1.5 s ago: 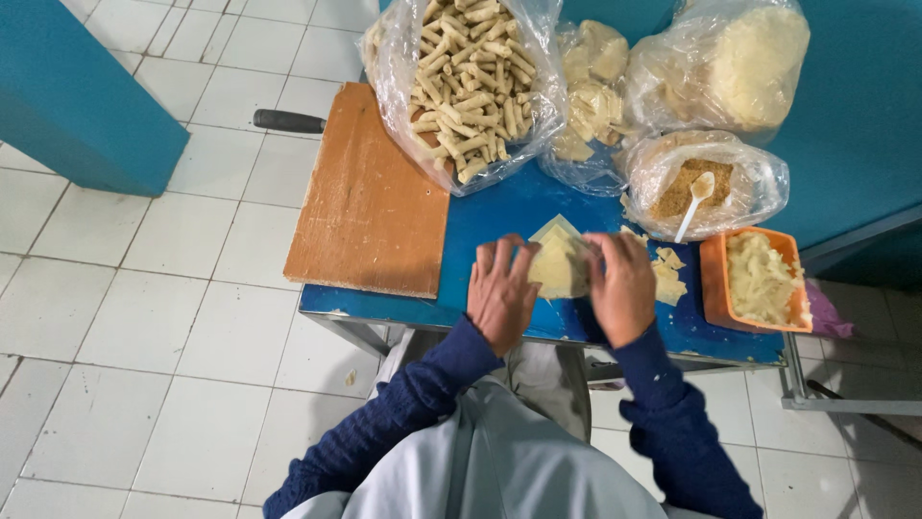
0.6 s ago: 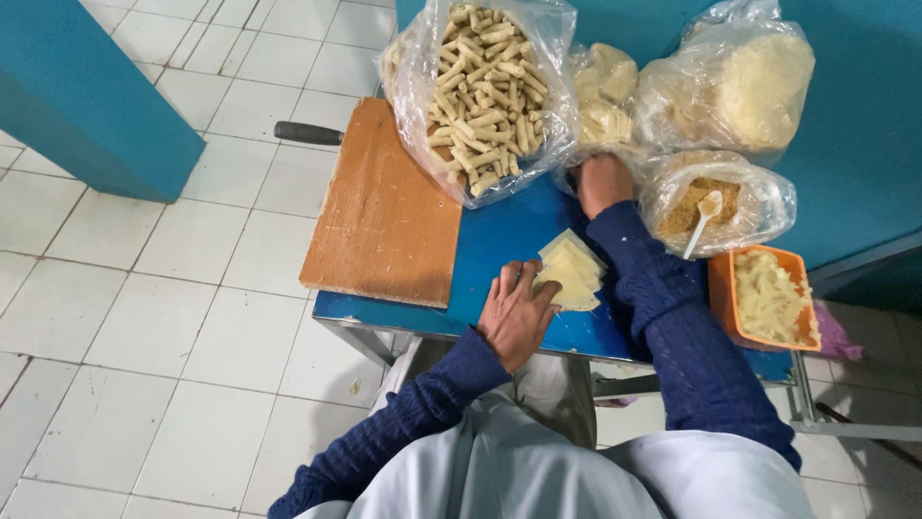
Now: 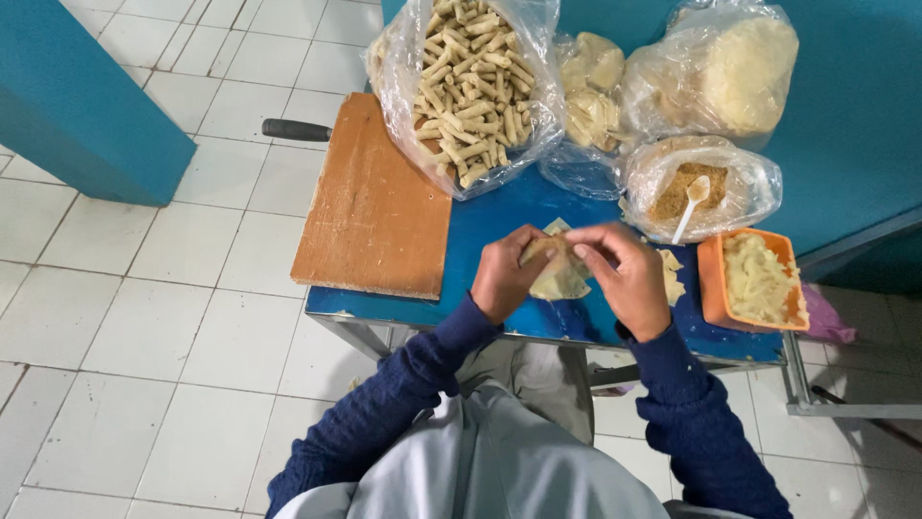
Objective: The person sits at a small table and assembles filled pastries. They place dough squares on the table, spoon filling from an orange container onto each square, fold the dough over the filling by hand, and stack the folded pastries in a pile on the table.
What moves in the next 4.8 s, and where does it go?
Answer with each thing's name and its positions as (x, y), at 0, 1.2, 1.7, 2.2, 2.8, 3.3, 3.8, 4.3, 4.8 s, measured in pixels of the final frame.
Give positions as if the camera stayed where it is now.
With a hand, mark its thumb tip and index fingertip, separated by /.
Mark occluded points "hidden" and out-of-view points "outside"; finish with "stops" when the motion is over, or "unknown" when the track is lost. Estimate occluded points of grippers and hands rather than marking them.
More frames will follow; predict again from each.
stack of pale dough wrappers: hidden hidden hidden hidden hidden hidden (577, 162) (588, 168) (562, 265)
brown-edged dough square: (550, 254) (558, 289) (561, 290) stops
left hand: (555, 250)/(550, 244) (545, 318)/(549, 289) (547, 321)/(552, 289) (553, 334)/(554, 289) (556, 334)/(557, 292) (555, 332)/(554, 292) (553, 331)/(553, 289) (549, 320)/(556, 283) (546, 267)/(542, 249)
right hand: (578, 251)/(575, 236) (575, 303)/(567, 294) (555, 271)/(564, 263) (583, 185)/(567, 157) (585, 91)/(601, 56) (597, 106)/(603, 102) (577, 137)/(580, 135) (588, 166)/(582, 147) (575, 243)/(563, 231)

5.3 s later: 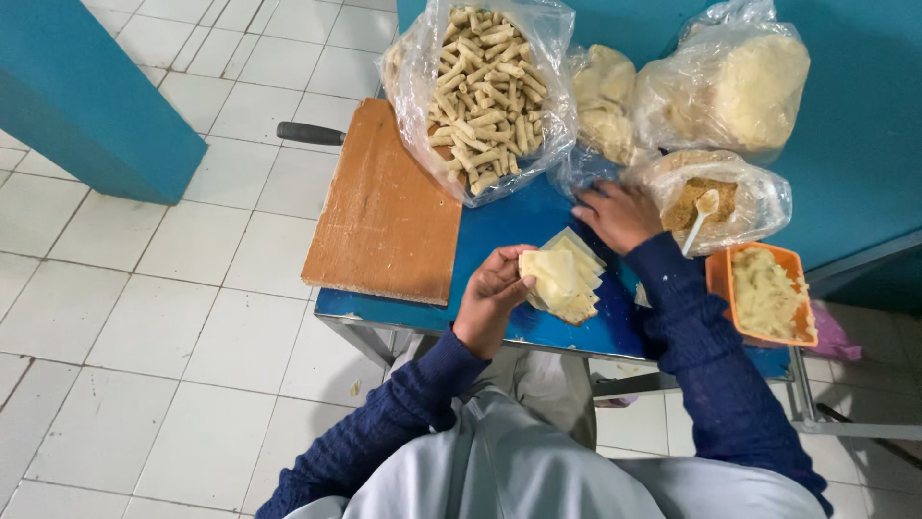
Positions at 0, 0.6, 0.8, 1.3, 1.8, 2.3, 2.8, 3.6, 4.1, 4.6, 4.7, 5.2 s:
stack of pale dough wrappers: (552, 275) (561, 251) (524, 263) (533, 279) (540, 296) (518, 289) (529, 283) (489, 268) (494, 275) (493, 277) (493, 277) (508, 284)
thin translucent dough sheet: hidden hidden hidden hidden (551, 281) (584, 298) (552, 310) (545, 299) (554, 309) (546, 304) (556, 301) (554, 314)
left hand: (532, 280)/(531, 251) (511, 266)/(514, 238) (488, 261)/(522, 239) (500, 271)/(519, 248) (512, 282)/(532, 261) (480, 275)/(505, 258) (488, 267)/(520, 252) (445, 259)/(471, 236) (449, 263)/(478, 240) (450, 264)/(477, 242) (450, 265)/(476, 243) (465, 266)/(493, 248)
right hand: (575, 208)/(577, 193) (560, 259)/(571, 251) (533, 290)/(534, 269) (541, 299)/(545, 287) (563, 294)/(565, 293) (642, 280)/(633, 277) (546, 317)/(570, 286) (568, 293)/(583, 296) (577, 313)/(594, 323) (563, 307)/(576, 313) (578, 301)/(590, 308) (576, 311)/(589, 328)

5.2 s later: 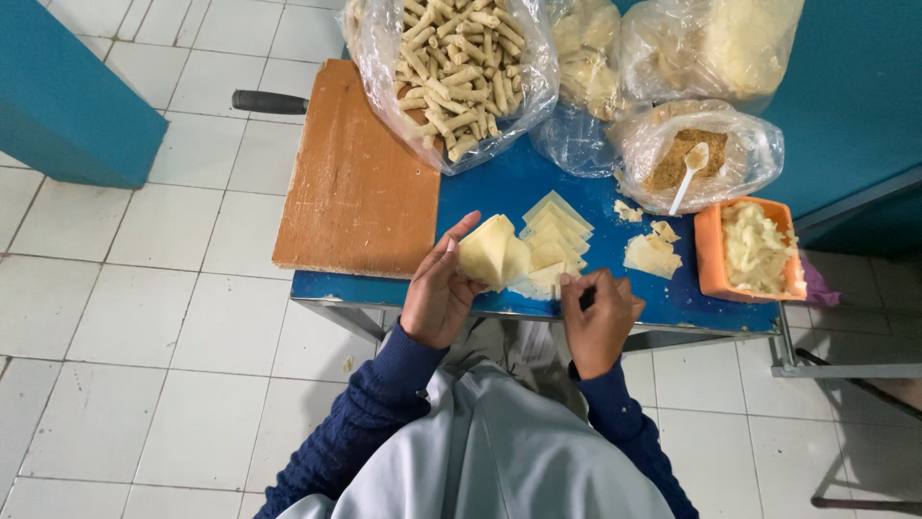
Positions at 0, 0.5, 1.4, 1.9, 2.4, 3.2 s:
stack of pale dough wrappers: (493, 254) (495, 261) (486, 261) (478, 257) (481, 258) (516, 253)
thin translucent dough sheet: (542, 281) (567, 274) (559, 273) (550, 287) (543, 275) hidden
left hand: (448, 238)/(476, 216) (453, 243)/(485, 225) (446, 245)/(476, 224) (436, 241)/(468, 222) (438, 241)/(469, 222) (478, 240)/(503, 220)
right hand: (564, 276)/(577, 293) (574, 284)/(599, 279) (565, 258)/(572, 247) (566, 279)/(570, 273) (563, 264)/(568, 259) (528, 278)/(526, 264)

